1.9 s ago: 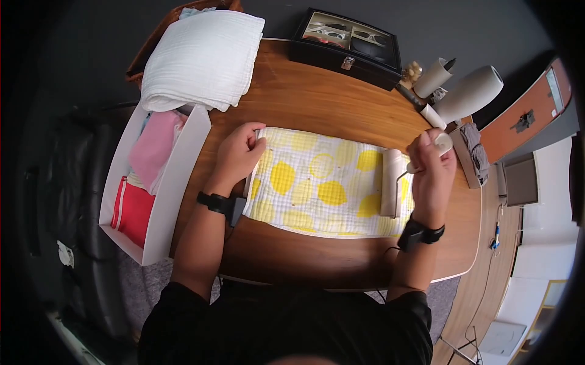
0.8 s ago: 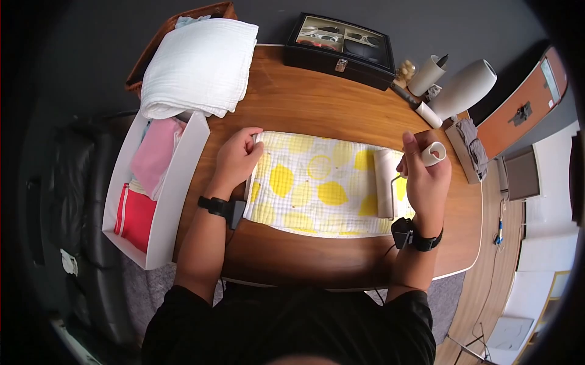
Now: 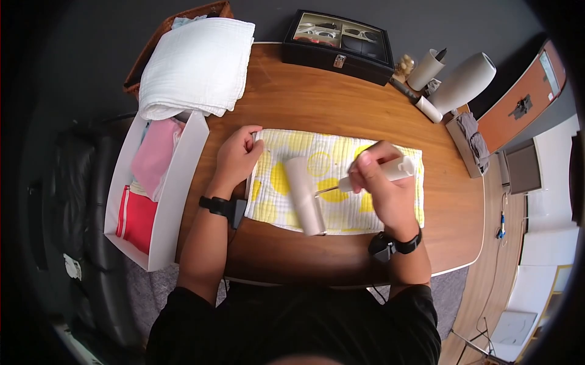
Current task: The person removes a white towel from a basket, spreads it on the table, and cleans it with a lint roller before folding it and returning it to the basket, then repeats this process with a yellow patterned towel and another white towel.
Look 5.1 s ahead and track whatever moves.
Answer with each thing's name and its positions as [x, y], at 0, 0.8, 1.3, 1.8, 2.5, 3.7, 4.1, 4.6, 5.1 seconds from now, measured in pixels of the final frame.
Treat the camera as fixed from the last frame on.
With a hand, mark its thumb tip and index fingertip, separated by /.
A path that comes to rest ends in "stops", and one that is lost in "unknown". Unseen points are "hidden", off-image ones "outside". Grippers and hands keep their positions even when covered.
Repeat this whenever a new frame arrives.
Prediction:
yellow lemon-patterned towel: [333, 180] [329, 181] [330, 181] [330, 180] [328, 179] [359, 150] [350, 150] [333, 152] [346, 154]
large lint roller with white handle: [306, 195] [405, 171] [387, 175] [392, 174] [302, 210] [345, 166] [337, 159] [352, 151] [370, 153]
left hand: [261, 143]/[259, 132] [261, 142]/[258, 132] [260, 144]/[258, 133] [265, 144]/[259, 129] [263, 141]/[256, 134] [244, 139]/[247, 119] [248, 144]/[256, 134] [264, 140]/[263, 130] [289, 157]/[270, 138]
right hand: [359, 155]/[361, 167] [413, 149]/[401, 136] [396, 163]/[387, 162] [418, 134]/[412, 135] [388, 147]/[373, 163] [417, 121]/[404, 137] [413, 119]/[403, 133] [429, 128]/[418, 140] [446, 136]/[434, 145]

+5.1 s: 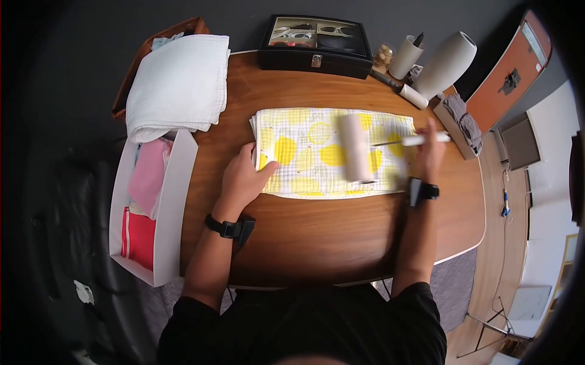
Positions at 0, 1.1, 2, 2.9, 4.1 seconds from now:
large lint roller with white handle: [356, 148] [375, 142] [351, 140] [385, 156] [283, 175]
left hand: [275, 163]/[255, 146] [267, 156]/[254, 134] [271, 159]/[262, 136] [269, 157]/[264, 143] [267, 158]/[261, 147]
right hand: [432, 121]/[421, 132] [435, 129]/[429, 134] [424, 126]/[413, 126] [438, 144]/[434, 148] [343, 142]/[338, 150]

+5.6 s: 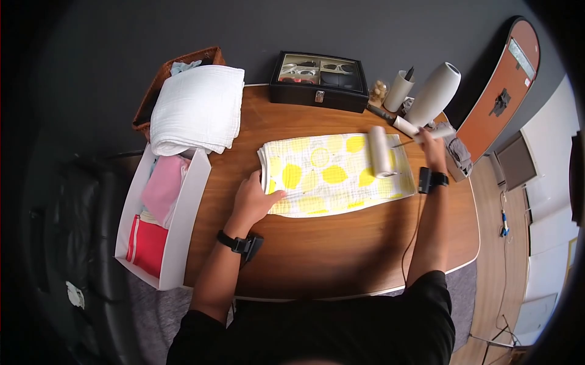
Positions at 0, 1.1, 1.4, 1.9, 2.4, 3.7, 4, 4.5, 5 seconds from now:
yellow lemon-patterned towel: [333, 173] [313, 182] [311, 178] [312, 185] [312, 180] [310, 180] stops
large lint roller with white handle: [381, 151] [333, 154] [375, 159] [261, 156] [399, 163] [283, 191] [278, 196] [350, 190] [336, 193]
left hand: [282, 192]/[267, 174] [252, 179]/[249, 166] [252, 179]/[247, 162] [245, 173]/[245, 167] [246, 173]/[243, 168] [240, 168]/[235, 166] [244, 172]/[237, 166] stops
right hand: [421, 129]/[416, 135] [385, 137]/[380, 143] [418, 142]/[412, 148] [310, 132]/[306, 138] [440, 152]/[437, 158] [333, 163]/[333, 172] [332, 171]/[333, 181] [401, 168]/[398, 175] [390, 166]/[388, 169]

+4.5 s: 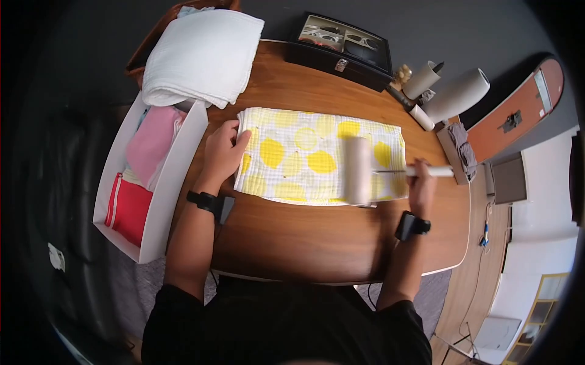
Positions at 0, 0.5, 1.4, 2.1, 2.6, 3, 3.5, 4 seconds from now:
large lint roller with white handle: [358, 171] [344, 171] [368, 151] [391, 154] [403, 154] [386, 148] [349, 145] [398, 148]
right hand: [416, 160]/[412, 167] [406, 155]/[403, 158] [411, 122]/[409, 132] [434, 119]/[426, 123] [432, 112]/[430, 127] [387, 104]/[389, 119] [404, 101]/[398, 116] [444, 114]/[441, 124]

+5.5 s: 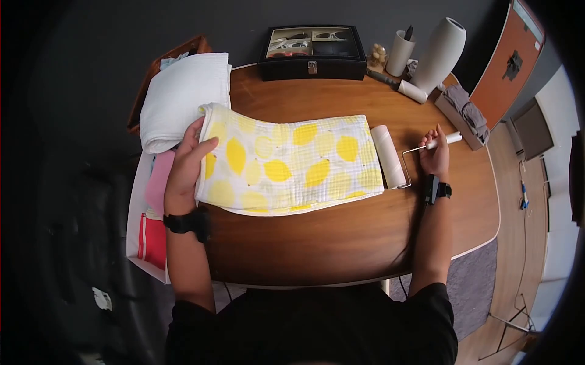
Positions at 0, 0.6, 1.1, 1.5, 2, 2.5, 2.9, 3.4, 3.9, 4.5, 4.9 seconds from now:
yellow lemon-patterned towel: [288, 166] [343, 168] [341, 161] [344, 158] [335, 162] [326, 169] [326, 169] [310, 161] stops
large lint roller with white handle: [389, 157] [387, 157] [397, 156] [394, 156] [395, 156] [401, 154] [418, 154] [330, 179] [297, 179] [317, 156] [301, 135]
left hand: [217, 140]/[214, 119] [360, 130]/[344, 98] [321, 111]/[318, 106] [344, 160]/[339, 153] [318, 130]/[308, 120] [281, 175]/[276, 164] [296, 192]/[276, 166] [296, 189]/[291, 159] [304, 206]/[278, 154] [305, 207]/[272, 154] [307, 205]/[272, 158]
right hand: [440, 126]/[435, 133] [438, 124]/[430, 131] [449, 127]/[441, 132] [445, 126]/[438, 132] [446, 125]/[439, 131] [457, 131]/[450, 135] [491, 129]/[484, 138] [388, 121]/[388, 139] [333, 121]/[337, 133] [350, 115]/[358, 132] [276, 176]/[295, 171]

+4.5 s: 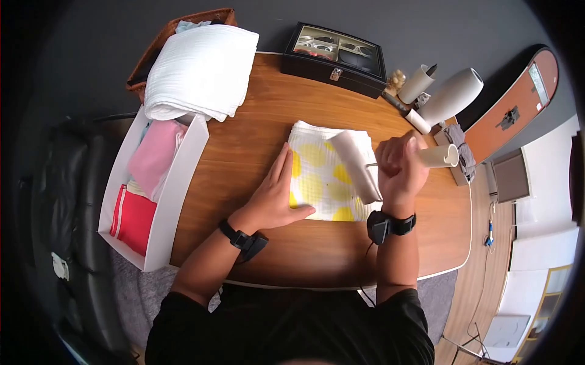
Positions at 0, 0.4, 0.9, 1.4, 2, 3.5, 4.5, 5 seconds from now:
large lint roller with white handle: [356, 167] [332, 141] [326, 153] [324, 166] [331, 171] [339, 158] [347, 171] [350, 222]
left hand: [310, 211]/[289, 151] [310, 208]/[285, 155] [311, 205]/[286, 156] [311, 206]/[284, 156] [314, 208]/[285, 152] [313, 214]/[291, 153] [314, 209]/[291, 155] [302, 191]/[292, 157]
right hand: [398, 139]/[398, 155] [297, 176]/[318, 174] [302, 203]/[330, 197] [310, 225]/[337, 215] [321, 237]/[347, 224] [324, 212]/[351, 210] [333, 227]/[363, 222] [348, 274]/[377, 265]

